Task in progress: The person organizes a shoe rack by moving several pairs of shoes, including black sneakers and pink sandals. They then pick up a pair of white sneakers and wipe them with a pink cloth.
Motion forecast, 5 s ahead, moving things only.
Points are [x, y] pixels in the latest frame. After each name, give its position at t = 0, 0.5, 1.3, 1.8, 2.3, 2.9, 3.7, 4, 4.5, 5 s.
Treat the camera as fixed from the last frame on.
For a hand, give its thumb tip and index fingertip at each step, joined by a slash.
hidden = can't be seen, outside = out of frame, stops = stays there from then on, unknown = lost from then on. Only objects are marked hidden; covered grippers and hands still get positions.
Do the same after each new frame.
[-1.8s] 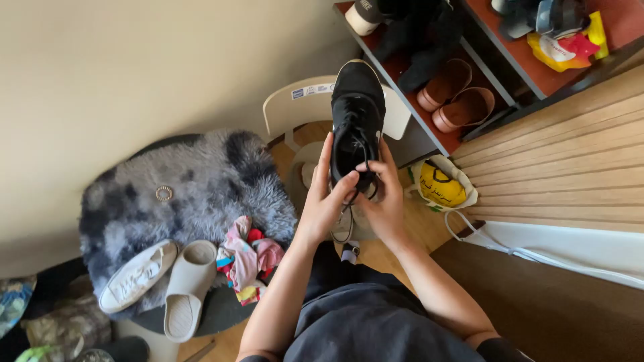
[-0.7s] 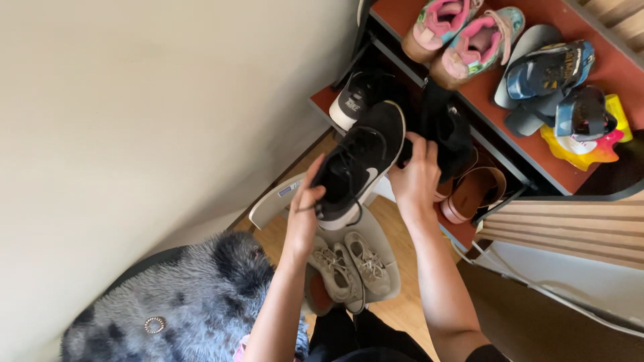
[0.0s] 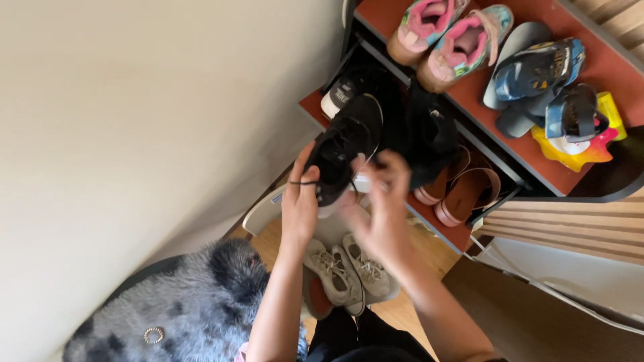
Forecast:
black Nike sneaker: [347, 149] [360, 145] [357, 137] [360, 141] [351, 141] [391, 150] [391, 205] [438, 249] [384, 210] [348, 204]
black Nike sneaker: [348, 90] [363, 89] [343, 93] [343, 97] [336, 88] [345, 99] [360, 98] [364, 106] stops
black ankle boot: [433, 141] [433, 141] [433, 141] [433, 141] [433, 141] [433, 141] [433, 141] [433, 141] [433, 141] [425, 164]
left hand: [315, 161]/[315, 138] [336, 105]/[364, 72] [338, 114]/[329, 102] [338, 116]/[331, 103] [319, 126]/[318, 114] [339, 137]/[330, 127] [356, 121]/[347, 109] [416, 169]/[409, 149] [373, 231]/[363, 198] [339, 211]/[326, 187]
right hand: [338, 194]/[357, 155] [322, 194]/[362, 171] [328, 174]/[366, 140] [338, 179]/[374, 150] [320, 180]/[347, 144] [370, 188]/[410, 157] [369, 266]/[404, 222] [431, 317]/[466, 286] [372, 293]/[391, 258] [409, 181]/[438, 177]

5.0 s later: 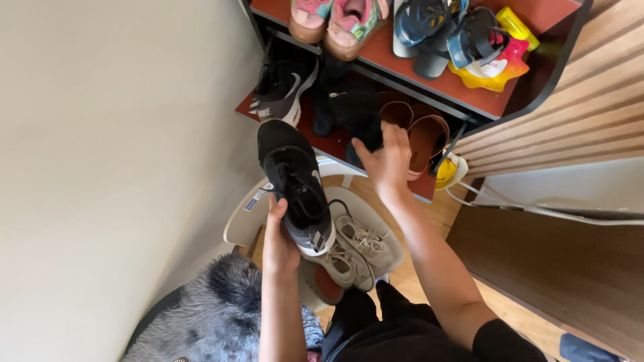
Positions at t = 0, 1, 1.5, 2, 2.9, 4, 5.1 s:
black Nike sneaker: [297, 188] [338, 188] [329, 189] [329, 187] [306, 188] [314, 177] [341, 106]
black ankle boot: [360, 119] [429, 133] [421, 150] [428, 144] [409, 153] stops
black ankle boot: [327, 99] [327, 99] [327, 99] [327, 99] [327, 99] [407, 139] [392, 132]
left hand: [284, 199]/[274, 180] [338, 202]/[332, 180] [324, 200]/[322, 179] [328, 200]/[324, 179] [290, 202]/[290, 182] [285, 186]/[302, 178] [333, 104]/[317, 99]
right hand: [353, 142]/[377, 125] [416, 143]/[444, 137] [401, 169]/[440, 140] [427, 146]/[447, 129] [332, 135]/[344, 115] [370, 160]/[401, 154] [380, 162]/[388, 144]

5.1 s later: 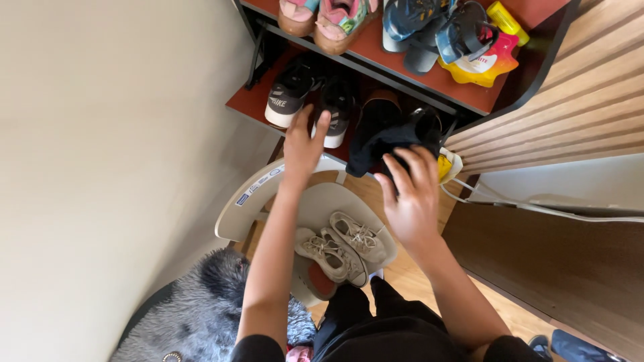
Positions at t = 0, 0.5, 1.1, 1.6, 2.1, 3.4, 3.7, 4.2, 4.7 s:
black Nike sneaker: [336, 113] [324, 100] [324, 100] [324, 100] [324, 100] [324, 100] [324, 100] hidden hidden
black ankle boot: [423, 133] [409, 165] [409, 155] [391, 131] stops
black ankle boot: [387, 141] [394, 128] [390, 126] [363, 103] stops
beige plastic chair: [322, 209] [322, 209] [322, 209] [322, 209] [322, 209] [275, 226] [273, 221] [281, 223] [326, 232]
left hand: [329, 112]/[313, 107] [383, 158]/[371, 126] [382, 160]/[359, 128] [368, 170]/[351, 154] [335, 237]/[342, 250] [174, 245]/[162, 243] [162, 254]/[161, 250] [168, 264]/[163, 259] [227, 271]/[224, 264]
right hand: [375, 172]/[383, 154] [399, 177]/[428, 142] [396, 176]/[431, 142] [391, 178]/[428, 145] [414, 197]/[439, 170] [307, 155]/[319, 155] [309, 154]/[320, 150] [327, 176]/[331, 169] [406, 216]/[408, 216]

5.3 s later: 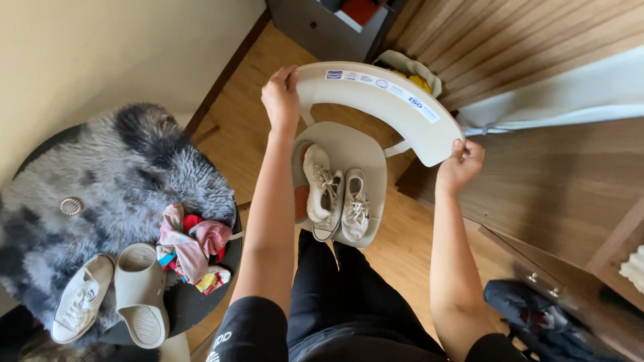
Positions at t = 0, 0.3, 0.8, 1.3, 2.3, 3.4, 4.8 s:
beige plastic chair: [350, 146] [372, 155] [384, 153] stops
off-white lace-up sneaker: [319, 182] [319, 182] [319, 182] [368, 164] [193, 283] [127, 313] [127, 313]
off-white lace-up sneaker: [355, 205] [355, 205] [355, 205] [390, 204] [250, 268] [148, 258] [148, 258]
white canvas sneaker with black trim: [330, 213] [330, 213] [330, 213] [330, 213] [330, 213] [330, 213] [315, 236]
grey clog slide with orange sole: [300, 196] [300, 196] [300, 196] [300, 196] [300, 196] [300, 196] [291, 207]
left hand: [297, 74]/[295, 69] [341, 83]/[343, 80] [376, 87]/[369, 61] [373, 191]/[353, 180] [222, 315]/[216, 297] [242, 279]/[248, 284] [299, 267]/[293, 268]
right hand: [458, 141]/[460, 143] [488, 161]/[489, 162] [452, 170]/[466, 161] [391, 205]/[396, 198] [254, 274]/[246, 273] [257, 251]/[257, 248] [320, 228]/[314, 226]

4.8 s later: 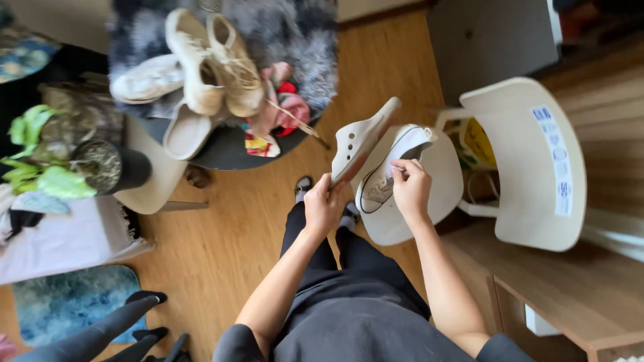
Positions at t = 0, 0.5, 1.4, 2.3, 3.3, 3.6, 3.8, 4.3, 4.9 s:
white canvas sneaker with black trim: [392, 169] [232, 87] [236, 53] [266, 54] stops
grey clog slide with orange sole: [360, 143] [186, 75] [170, 42] [207, 45] stops
grey tilt-out shoe cabinet door: [513, 35] [513, 35] [513, 35] [513, 35] [513, 35] [513, 35] [513, 35] [488, 29] [463, 31]
left hand: [344, 184]/[338, 180] [179, 135]/[176, 124] [221, 69]/[215, 65] [367, 100]/[365, 110] [442, 50]/[446, 54] [445, 19]/[449, 23] [457, 16]/[459, 18] [453, 22]/[455, 22] [465, 28]/[459, 31]
right hand: [391, 171]/[390, 165] [218, 87]/[206, 89] [237, 89]/[245, 82] [391, 105]/[393, 103] [468, 75]/[464, 73] [470, 49]/[471, 46] [467, 48]/[469, 48] [498, 23]/[513, 18] [458, 43]/[466, 36]

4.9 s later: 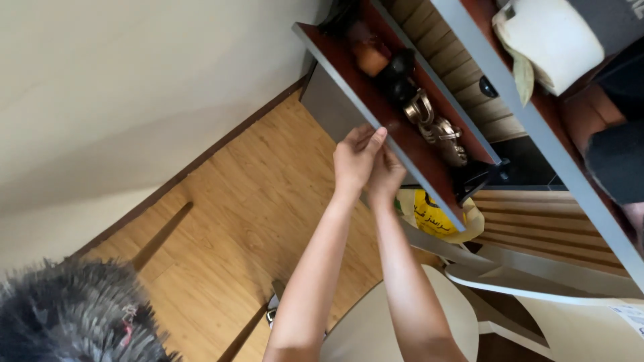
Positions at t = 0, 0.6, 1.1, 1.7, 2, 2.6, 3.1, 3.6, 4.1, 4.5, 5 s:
grey tilt-out shoe cabinet door: [382, 126] [377, 130] [384, 107] stops
small black shoes: [399, 76] [399, 76] [399, 76] [399, 76] [399, 76] [399, 76] [399, 76] [399, 76] [399, 76] [356, 27] [364, 53]
small pink and orange sandals: [368, 50] [368, 50] [368, 50] [368, 50] [368, 50] [368, 50] [368, 50] [368, 50] [368, 50] [339, 22] [355, 40]
left hand: [387, 132]/[376, 128] [371, 149]/[361, 147] [367, 354]/[366, 356] outside unknown
right hand: [380, 138]/[387, 127] [369, 200]/[380, 185] outside/[427, 353] unknown

